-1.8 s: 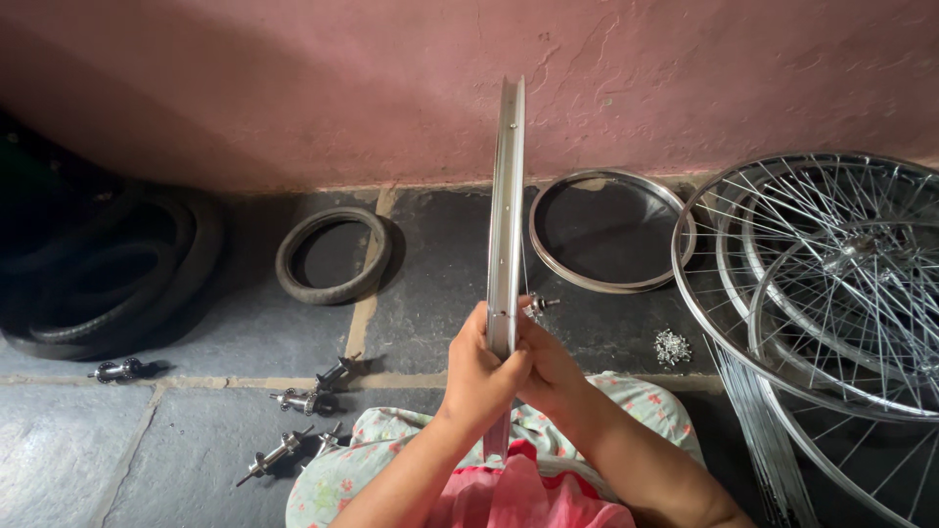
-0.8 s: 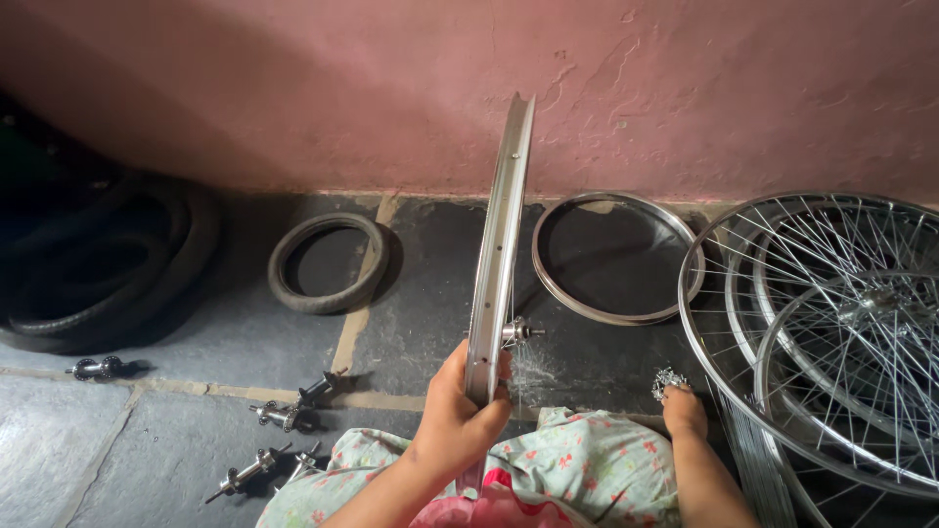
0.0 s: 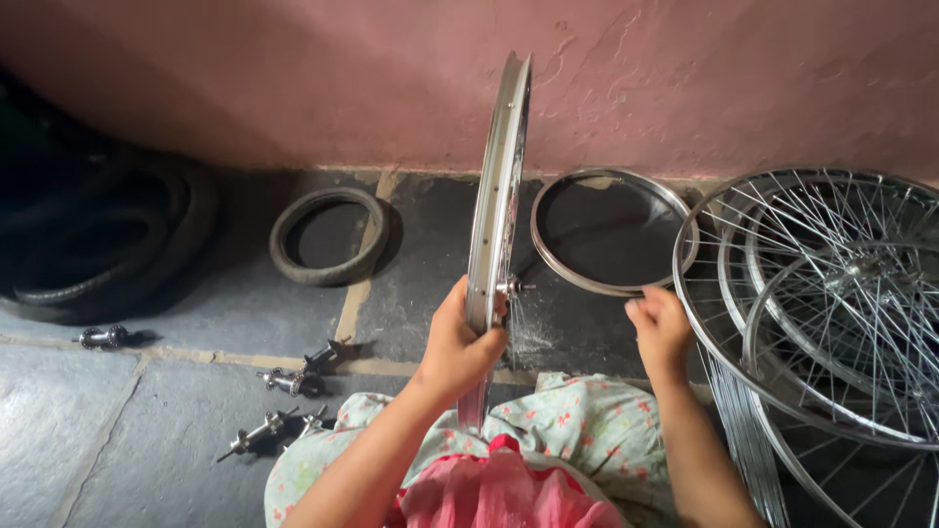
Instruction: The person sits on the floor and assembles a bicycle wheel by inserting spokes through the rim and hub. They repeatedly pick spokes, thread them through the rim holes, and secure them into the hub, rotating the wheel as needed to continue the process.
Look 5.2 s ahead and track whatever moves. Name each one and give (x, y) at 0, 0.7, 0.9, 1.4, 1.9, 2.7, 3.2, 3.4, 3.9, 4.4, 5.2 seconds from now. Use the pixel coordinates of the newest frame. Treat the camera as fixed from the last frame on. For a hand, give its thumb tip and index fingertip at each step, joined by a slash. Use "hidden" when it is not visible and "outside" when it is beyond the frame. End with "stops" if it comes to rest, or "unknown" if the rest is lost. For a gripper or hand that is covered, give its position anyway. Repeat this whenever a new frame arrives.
small silver spoke nipple: (632, 299) hidden hidden hidden (469, 297) hidden hidden hidden hidden hidden hidden
left hand: (496, 329)/(496, 300) (500, 324)/(498, 284) (499, 327)/(496, 288) (499, 327)/(493, 286) (503, 325)/(495, 284) (509, 333)/(501, 302) (510, 339)/(508, 313) (510, 337)/(503, 304) (511, 339)/(503, 305) (514, 344)/(508, 310) (506, 342)/(498, 309)
right hand: (628, 295)/(635, 288) (473, 297)/(477, 286) (472, 299)/(474, 288) (480, 316)/(473, 288) (475, 303)/(481, 286) (492, 323)/(483, 315) (483, 325)/(484, 315) (488, 330)/(491, 322) (489, 329)/(496, 319) (496, 337)/(501, 326) (488, 340)/(491, 326)

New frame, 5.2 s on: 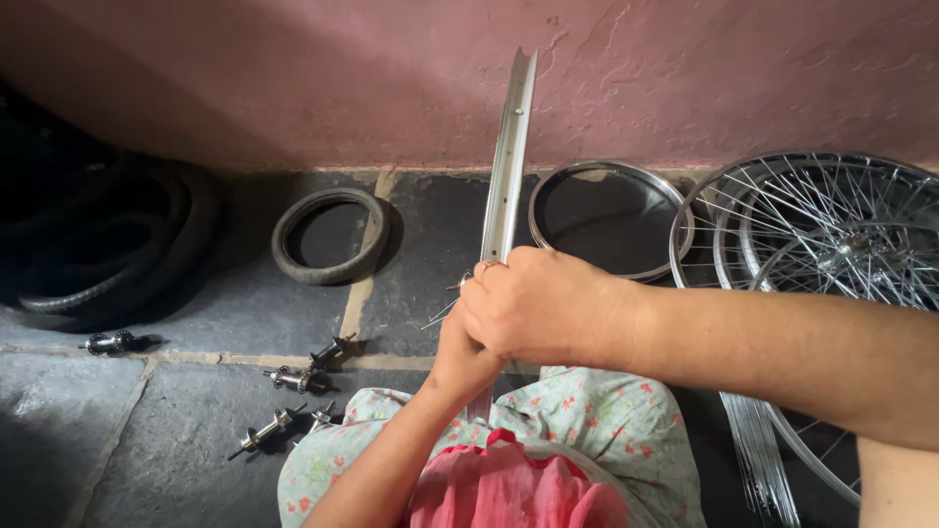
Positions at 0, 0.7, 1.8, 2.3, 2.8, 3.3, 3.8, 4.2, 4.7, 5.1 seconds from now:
silver bicycle rim with partly laced hub and spokes: (499, 232) (484, 230) (493, 206) (506, 198) (498, 242) (485, 248) (479, 249) (486, 253) (492, 260) (500, 260)
left hand: (512, 329)/(503, 297) (491, 330)/(489, 304) (505, 261)/(469, 207) (510, 311)/(498, 281) (509, 285)/(499, 254) (491, 304)/(480, 265) (488, 315)/(477, 279) (499, 328)/(488, 292) (502, 367)/(491, 327) (507, 362)/(494, 333)
right hand: (496, 324)/(498, 311) (502, 301)/(502, 293) (444, 259)/(430, 262) (499, 249)/(490, 241) (508, 277)/(502, 270) (478, 313)/(458, 319) (518, 313)/(503, 313) (519, 295)/(511, 294) (529, 294)/(523, 291) (520, 290)/(510, 287)

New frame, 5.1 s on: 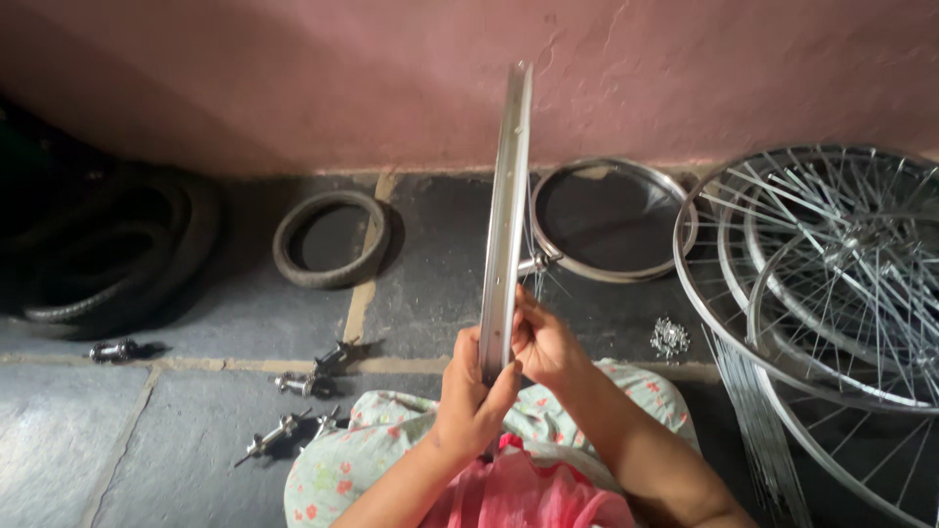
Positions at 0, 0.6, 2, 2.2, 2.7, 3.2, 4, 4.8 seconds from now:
silver bicycle rim with partly laced hub and spokes: (502, 261) (518, 257) (508, 248) (503, 246) stops
left hand: (511, 364)/(498, 336) (517, 363)/(501, 320) (509, 358)/(518, 309) (512, 342)/(517, 301) (512, 329)/(503, 276) (525, 333)/(519, 290) (523, 341)/(517, 299) (524, 346)/(512, 300)
right hand: (523, 291)/(513, 288) (523, 305)/(507, 302) (662, 325)/(670, 327) (645, 296)/(648, 294) (517, 300)/(499, 284) (518, 312)/(519, 306) (499, 334)/(521, 308) (498, 335)/(519, 321)

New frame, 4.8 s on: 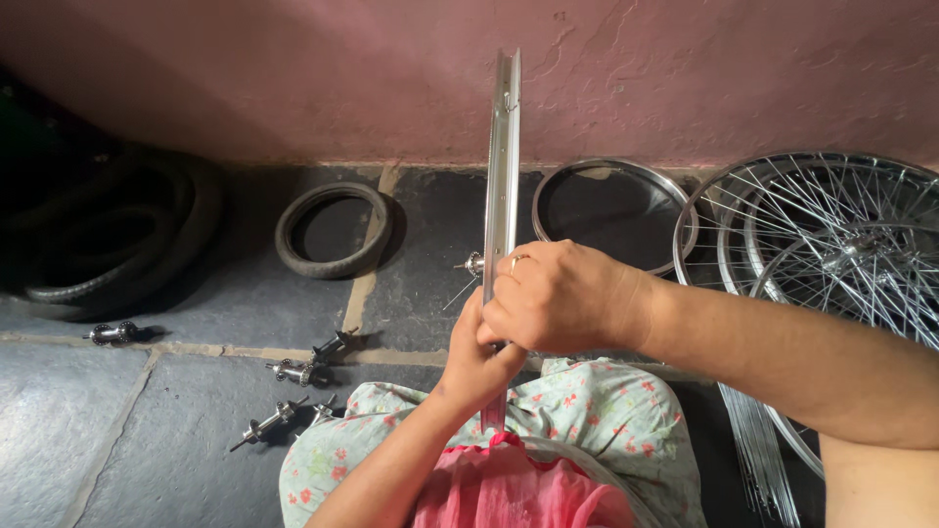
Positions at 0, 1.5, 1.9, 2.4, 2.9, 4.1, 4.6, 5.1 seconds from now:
silver bicycle rim with partly laced hub and spokes: (500, 235) (491, 242) (489, 212) (507, 205) (495, 246) (498, 247) (495, 248) (498, 239)
left hand: (521, 339)/(511, 294) (503, 358)/(506, 314) (497, 250)/(488, 203) (504, 314)/(500, 287) (517, 285)/(505, 254) (514, 316)/(501, 292) (505, 329)/(498, 301) (510, 329)/(504, 307)
right hand: (496, 325)/(518, 311) (500, 270)/(510, 281) (506, 283)/(516, 287) (509, 299)/(505, 305) (539, 288)/(535, 298) (502, 273)/(492, 283) (620, 329)/(636, 309) (653, 330)/(658, 327)

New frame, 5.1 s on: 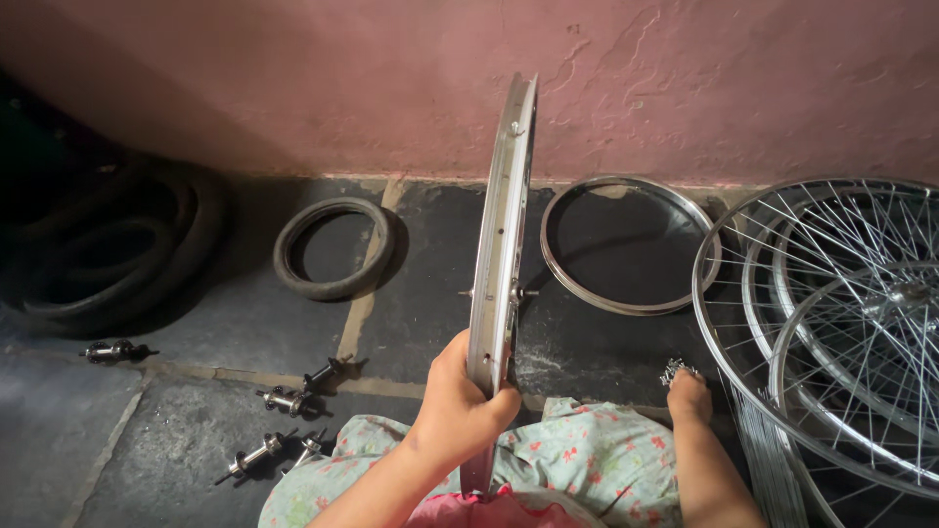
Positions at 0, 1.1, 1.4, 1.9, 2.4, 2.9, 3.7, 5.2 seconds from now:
silver bicycle rim with partly laced hub and spokes: (496, 282) (513, 286) (517, 285) (513, 286) (514, 286) (514, 286) (513, 281) (506, 227)
left hand: (506, 385)/(500, 359) (533, 375)/(523, 344) (539, 377)/(527, 346) (537, 382)/(530, 354) (532, 389)/(531, 347) (534, 387)/(529, 351) (538, 394)/(530, 370) (505, 280)/(484, 227)
right hand: (669, 367)/(674, 363) (519, 384)/(507, 377) (525, 392)/(503, 378) (493, 380)/(518, 366) (496, 394)/(521, 355) (492, 385)/(521, 355) (490, 384)/(518, 379) (515, 323)/(512, 320)

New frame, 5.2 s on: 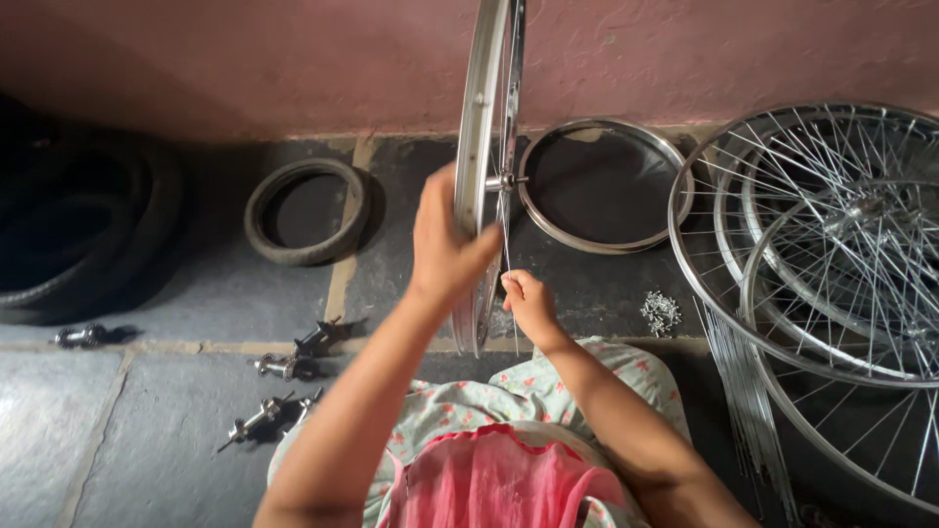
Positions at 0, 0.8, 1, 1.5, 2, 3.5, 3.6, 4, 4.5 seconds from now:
silver bicycle rim with partly laced hub and spokes: (486, 173) (497, 206) (492, 207) (495, 210) (507, 213) (521, 215) (523, 215) (522, 216) (531, 219)
left hand: (489, 224)/(464, 171) (535, 271)/(517, 228) (526, 276)/(508, 241) (527, 282)/(509, 257) (537, 293)/(515, 269) unknown
right hand: (500, 272)/(497, 270) (545, 299)/(538, 303) (547, 268)/(528, 271) (521, 236)/(506, 245) (508, 263)/(494, 258) (530, 284)/(507, 283) (531, 283)/(508, 281) (522, 285)/(505, 288) (535, 281)/(510, 287)

